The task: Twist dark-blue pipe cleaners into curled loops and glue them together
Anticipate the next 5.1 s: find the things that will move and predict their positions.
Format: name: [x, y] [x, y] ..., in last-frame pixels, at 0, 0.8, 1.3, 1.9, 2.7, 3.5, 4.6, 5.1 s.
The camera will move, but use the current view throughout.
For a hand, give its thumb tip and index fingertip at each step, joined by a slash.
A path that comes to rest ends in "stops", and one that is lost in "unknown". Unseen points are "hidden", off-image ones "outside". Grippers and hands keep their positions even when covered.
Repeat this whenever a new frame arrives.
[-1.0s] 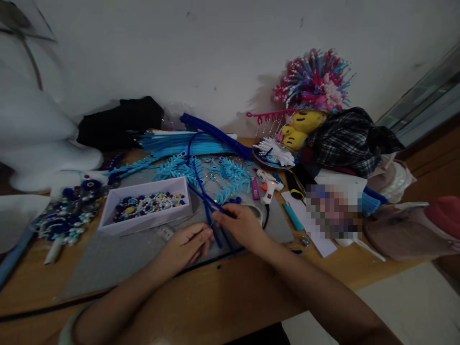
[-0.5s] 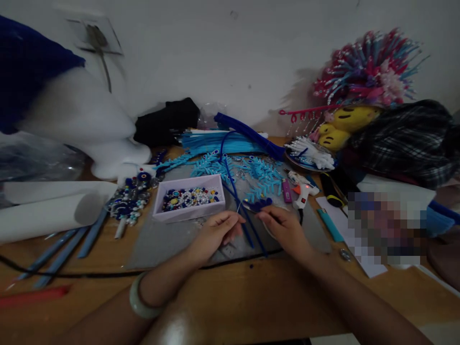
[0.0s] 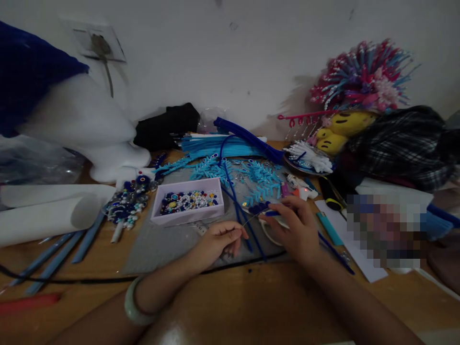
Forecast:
dark-blue pipe cleaner: [321, 238] [303, 234] [305, 237] [307, 240] [323, 244] [326, 245] [317, 242] [315, 246]
thin silver wire: [248, 221] [243, 228] [244, 225] [243, 221] [237, 207] [237, 206] [237, 208] [239, 212]
left hand: [243, 230]/[245, 240] [238, 233]/[228, 239] [238, 232]/[228, 237] [235, 229]/[225, 234] [226, 216]/[218, 220] [225, 217]/[217, 222] [227, 213]/[218, 218] [228, 215]/[217, 223]
right hand: [265, 217]/[264, 208] [251, 231]/[252, 232] [256, 228]/[250, 228] [258, 225]/[252, 223] [269, 214]/[259, 209] [266, 212]/[273, 220] [267, 227]/[268, 230] [260, 227]/[270, 238]

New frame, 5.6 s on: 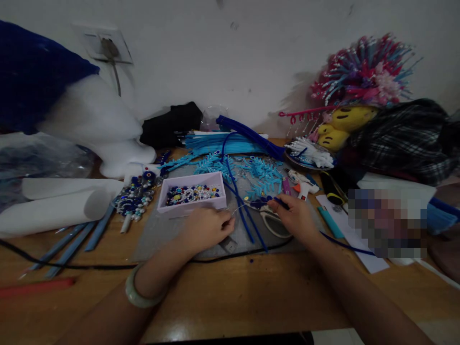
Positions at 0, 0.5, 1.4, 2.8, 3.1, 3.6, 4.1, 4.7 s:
dark-blue pipe cleaner: [326, 237] [329, 235] [305, 238] [310, 244] [309, 245] [317, 252] [309, 250] [304, 250]
thin silver wire: [243, 205] [246, 209] [239, 203] [245, 223] [245, 223] [244, 222] [244, 221] hidden
left hand: [231, 219]/[222, 226] [237, 226]/[227, 238] [243, 214]/[247, 218] [245, 226]/[249, 218] [245, 227]/[250, 222] [246, 226]/[247, 214] [245, 224]/[245, 211] [248, 223]/[243, 212]
right hand: [268, 201]/[274, 212] [270, 199]/[274, 207] [247, 227]/[246, 232] [247, 228]/[246, 235] [247, 228]/[245, 230] [247, 227]/[251, 220] [248, 223]/[245, 217] [247, 230]/[246, 220]

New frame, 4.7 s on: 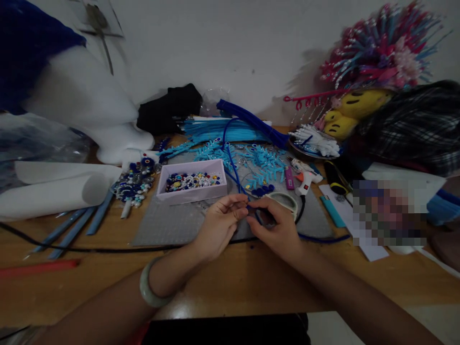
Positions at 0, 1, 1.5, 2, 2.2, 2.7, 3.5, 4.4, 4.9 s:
dark-blue pipe cleaner: [306, 238] [307, 236] [312, 239] [311, 238] [310, 238] [309, 239] [311, 242] stops
thin silver wire: hidden hidden [245, 191] [247, 204] hidden hidden hidden hidden hidden
left hand: [249, 211]/[245, 199] [242, 207]/[249, 202] [231, 201]/[246, 196] unknown
right hand: [249, 217]/[248, 208] [251, 213]/[244, 209] [260, 207]/[254, 202] [254, 207]/[252, 205] [252, 208]/[251, 208] [253, 207]/[253, 209] [253, 206]/[252, 212] [251, 208]/[249, 213] [250, 212]/[244, 214]

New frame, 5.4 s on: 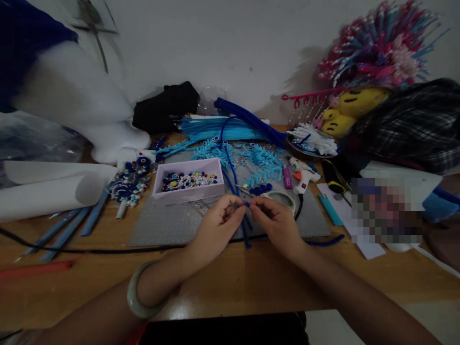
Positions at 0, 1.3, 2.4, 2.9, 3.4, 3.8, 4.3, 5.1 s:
dark-blue pipe cleaner: [312, 243] [316, 245] [313, 252] [311, 232] [311, 233] [274, 225] [273, 222] [271, 209]
thin silver wire: [241, 205] [240, 207] [239, 209] [241, 210] [248, 207] [253, 204] [254, 208] [250, 220]
left hand: [244, 208]/[244, 207] [242, 210]/[242, 212] [244, 214]/[239, 217] [240, 215]/[238, 218] [241, 221]/[244, 213] [246, 221]/[253, 208] [253, 216]/[251, 230] [252, 215]/[249, 213]
right hand: [251, 207]/[249, 212] [250, 215]/[245, 215] [247, 214]/[241, 217] [254, 220]/[245, 217] [250, 211]/[246, 219] [255, 203]/[253, 209] [258, 200]/[256, 206] [254, 212]/[255, 219]

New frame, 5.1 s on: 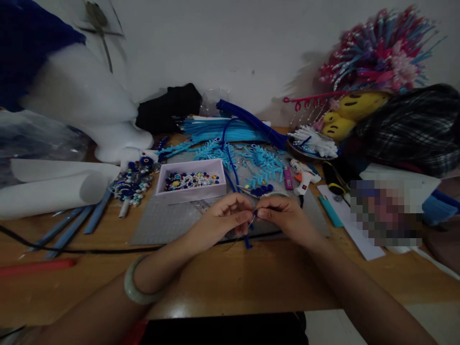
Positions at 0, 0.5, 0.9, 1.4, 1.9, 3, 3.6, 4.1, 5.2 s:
dark-blue pipe cleaner: [273, 209] [345, 253] [346, 254] [276, 238] [268, 253] [239, 203] [255, 141] [229, 262] [245, 242]
thin silver wire: [252, 219] [236, 248] [237, 250] hidden hidden [267, 241] [267, 241] [267, 241] hidden
left hand: [254, 215]/[251, 213] [255, 217]/[251, 208] [252, 218]/[248, 214] [247, 206]/[241, 205] [246, 201]/[242, 202] [229, 197]/[226, 203] [231, 197]/[227, 203] stops
right hand: [256, 212]/[257, 218] [252, 214]/[252, 216] [251, 214]/[252, 221] [255, 214]/[250, 211] [242, 208]/[247, 204] [237, 198]/[232, 197] [240, 192]/[240, 191] [232, 203]/[234, 200] [242, 190]/[241, 193]

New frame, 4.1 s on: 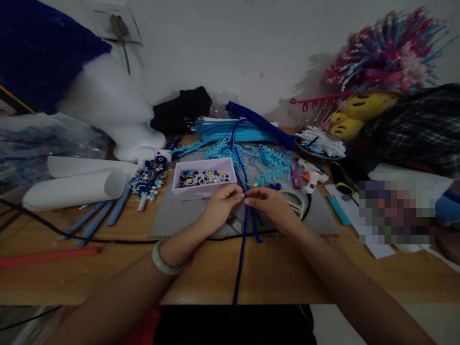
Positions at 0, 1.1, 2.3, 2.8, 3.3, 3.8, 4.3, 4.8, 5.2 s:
dark-blue pipe cleaner: [241, 254] [257, 235] [275, 179] [273, 182] [272, 186] stops
thin silver wire: [277, 236] hidden [287, 226] [282, 228] [274, 230] [273, 231] stops
thin silver wire: hidden hidden hidden [241, 188] [257, 225] [251, 205] [254, 218] [246, 187] hidden
left hand: [244, 195]/[240, 200] [246, 194]/[241, 202] [237, 200]/[236, 199] [241, 194]/[239, 199] [254, 193]/[249, 202] [253, 191]/[248, 202] [252, 193]/[245, 201] [243, 193]/[242, 195] [245, 192]/[246, 198]
right hand: [244, 199]/[245, 197] [254, 186]/[252, 190] [269, 184]/[268, 183] [265, 184]/[264, 184] [260, 186]/[260, 188] [260, 186]/[260, 189] [258, 186]/[259, 189] [259, 187]/[259, 189] [253, 195]/[252, 193]

